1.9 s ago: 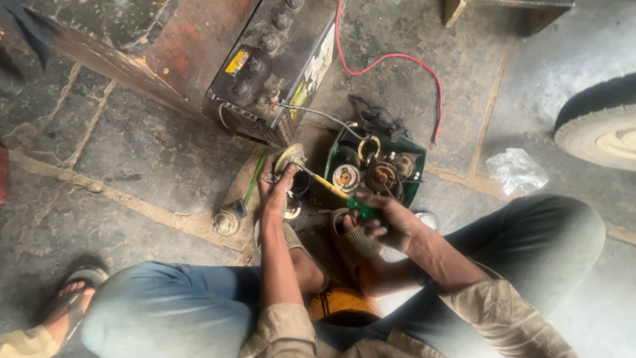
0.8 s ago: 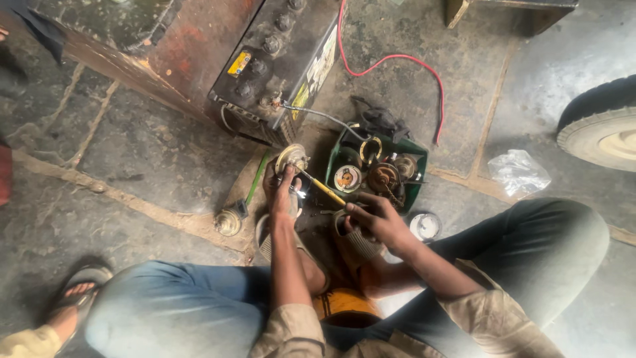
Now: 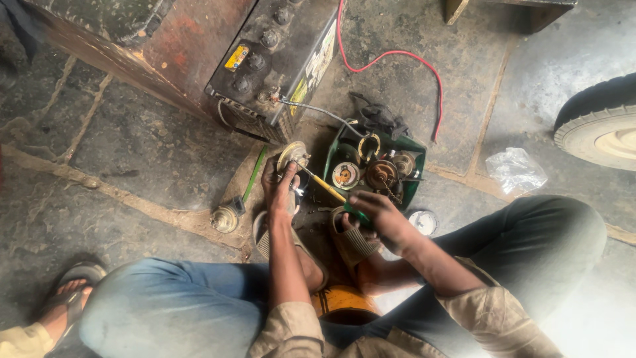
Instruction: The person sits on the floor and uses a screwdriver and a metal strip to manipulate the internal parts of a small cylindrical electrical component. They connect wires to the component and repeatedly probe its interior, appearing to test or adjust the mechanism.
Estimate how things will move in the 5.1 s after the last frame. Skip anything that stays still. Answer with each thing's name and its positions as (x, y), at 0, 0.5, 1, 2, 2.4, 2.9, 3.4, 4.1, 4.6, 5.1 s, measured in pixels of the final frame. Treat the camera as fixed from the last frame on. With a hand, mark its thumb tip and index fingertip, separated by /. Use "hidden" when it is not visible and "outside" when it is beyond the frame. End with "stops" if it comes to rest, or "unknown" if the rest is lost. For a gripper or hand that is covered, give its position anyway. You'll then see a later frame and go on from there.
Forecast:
green and yellow screwdriver: (336, 194) (336, 190) (334, 185) (341, 181) stops
right hand: (354, 200)/(348, 206) (349, 207)/(348, 188) (358, 201)/(352, 190) (356, 201)/(358, 191) (347, 214)/(353, 193) (356, 211)/(361, 195) (357, 203)/(356, 190) (350, 214)/(363, 198) (356, 200)/(361, 187) (359, 193)/(356, 184)

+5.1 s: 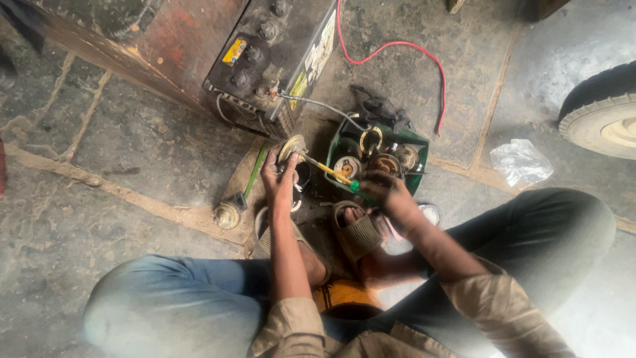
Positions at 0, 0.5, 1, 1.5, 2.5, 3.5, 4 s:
round metal horn body with yellow interior: (291, 150) (301, 156) (309, 157) (316, 156) (326, 171) (335, 176) (327, 184)
green and yellow screwdriver: (341, 178) (348, 180) (354, 176) (358, 177) hidden (399, 174) (399, 174)
left hand: (296, 154)/(292, 150) (305, 157)/(299, 158) (314, 160)/(308, 152) (323, 157)/(318, 149) (333, 170)/(330, 161) (321, 164)/(314, 164) (317, 168)/(320, 169)
right hand: (362, 187)/(358, 179) (355, 193)/(364, 189) (366, 194)/(373, 179) (362, 183)/(367, 174) (367, 160)/(391, 135) (342, 158)/(333, 156) (325, 181)/(330, 171)

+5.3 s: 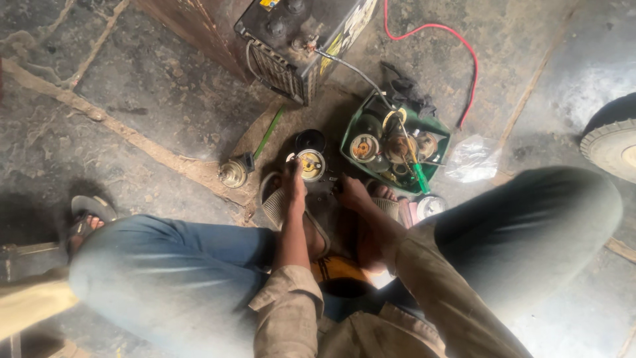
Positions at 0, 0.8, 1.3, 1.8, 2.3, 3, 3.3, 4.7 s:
round metal horn body with yellow interior: (310, 165) (312, 174) (323, 171) (320, 169) (310, 161) (331, 185) (331, 190) (331, 179)
left hand: (298, 141)/(292, 140) (298, 154)/(304, 160) (316, 151)/(319, 152) (312, 149)/(308, 146) (293, 141)/(300, 142) (329, 171)/(319, 169) (329, 180)/(320, 177) (331, 159)/(324, 154)
right hand: (323, 186)/(331, 175) (341, 180)/(344, 181) (322, 168)/(326, 160) (321, 168)/(328, 159) (323, 185)/(330, 175) (328, 170)/(332, 167) (329, 179)/(334, 174) (376, 118)/(399, 97)

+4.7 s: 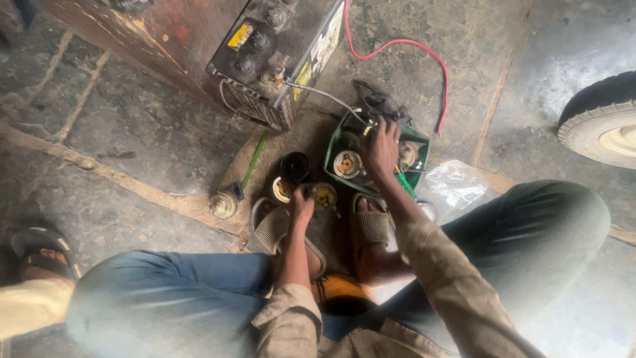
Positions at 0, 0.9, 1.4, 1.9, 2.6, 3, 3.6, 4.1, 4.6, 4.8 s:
round metal horn body with yellow interior: (322, 197) (312, 146) (337, 149) (342, 151) (343, 152) (341, 157) (341, 160) (337, 169) (330, 173) (335, 174)
black battery cable: (324, 93) (375, 75) (407, 57) (343, 8) (300, 67) (282, 85) (284, 90) (257, 117) (208, 106) (205, 104)
dark grey rag: (385, 106) (448, 132) (437, 139) (388, 99) (440, 129) (439, 135) (376, 95) (431, 141) (450, 150) (485, 170)
left hand: (319, 177)/(312, 173) (314, 141)/(303, 122) (336, 148)/(327, 126) (341, 149)/(340, 128) (333, 146)/(334, 128) (335, 147)/(332, 136) (332, 149)/(331, 141) (325, 162)/(318, 147) (319, 161)/(319, 154) (322, 162)/(321, 156)
right hand: (356, 132)/(376, 111) (461, 95)/(472, 99) (469, 110)/(446, 132) (373, 88)/(386, 88) (350, 112)/(365, 110) (339, 134)/(355, 124) (391, 101)/(375, 101) (450, 119)/(449, 115) (469, 163)/(462, 159) (505, 178)/(497, 172)

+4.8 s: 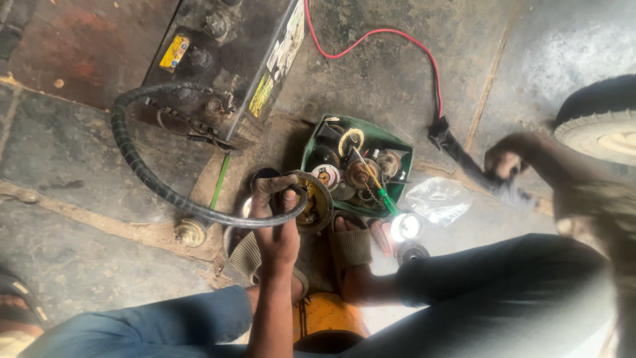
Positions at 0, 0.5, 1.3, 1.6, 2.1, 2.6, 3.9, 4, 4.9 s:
round metal horn body with yellow interior: (308, 203) (301, 210) (314, 204) (320, 203) (313, 216) (316, 218) (307, 210) (306, 210) (305, 204)
black battery cable: (132, 159) (110, 182) (198, 153) (249, 82) (265, 65) (248, 97) (259, 74) (269, 71) (290, 66)
red wire: (386, 30) (386, 30) (408, 61) (303, 114) (288, 120) (293, 126) (302, 119) (329, 124) (278, 152)
dark grey rag: (473, 165) (497, 237) (468, 235) stops
left hand: (292, 192)/(291, 183) (284, 198)/(282, 192) (299, 196)/(298, 185) (309, 190)/(310, 176) (295, 209)/(292, 176) (302, 210)/(302, 182) (300, 197)/(304, 185) (300, 196)/(302, 184) (298, 192)/(300, 180)
right hand: (494, 170)/(486, 162) (469, 178)/(457, 164) (414, 156)/(408, 142) (382, 193)/(379, 156) (334, 193)/(348, 191) (325, 207)/(345, 201) (349, 199)/(345, 189) (349, 201)/(340, 192) (360, 266)/(346, 264)

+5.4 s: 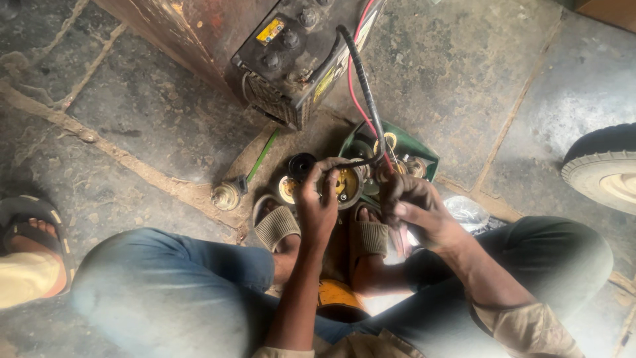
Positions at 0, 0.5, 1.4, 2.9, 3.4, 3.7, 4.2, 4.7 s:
round metal horn body with yellow interior: (340, 185) (344, 186) (347, 189) (353, 192) stops
black battery cable: (356, 60) (362, 63) (374, 65) (397, 73) (404, 75) (402, 76) stops
red wire: (356, 99) (393, 112) (383, 110) (403, 111) (395, 115) (404, 113) (399, 114) (404, 112)
left hand: (336, 172)/(341, 163) (341, 175)/(344, 164) (346, 177)/(348, 165) (352, 184)/(353, 168) (353, 181)/(354, 168) (353, 181)/(356, 167) (352, 183)/(353, 166) (355, 188)/(353, 166)
right hand: (393, 211)/(393, 207) (380, 188)/(378, 183) (381, 191)/(387, 178) (368, 184)/(373, 174) (374, 187)/(375, 175) (360, 183)/(374, 176) (361, 187)/(372, 174) (356, 187)/(369, 176)

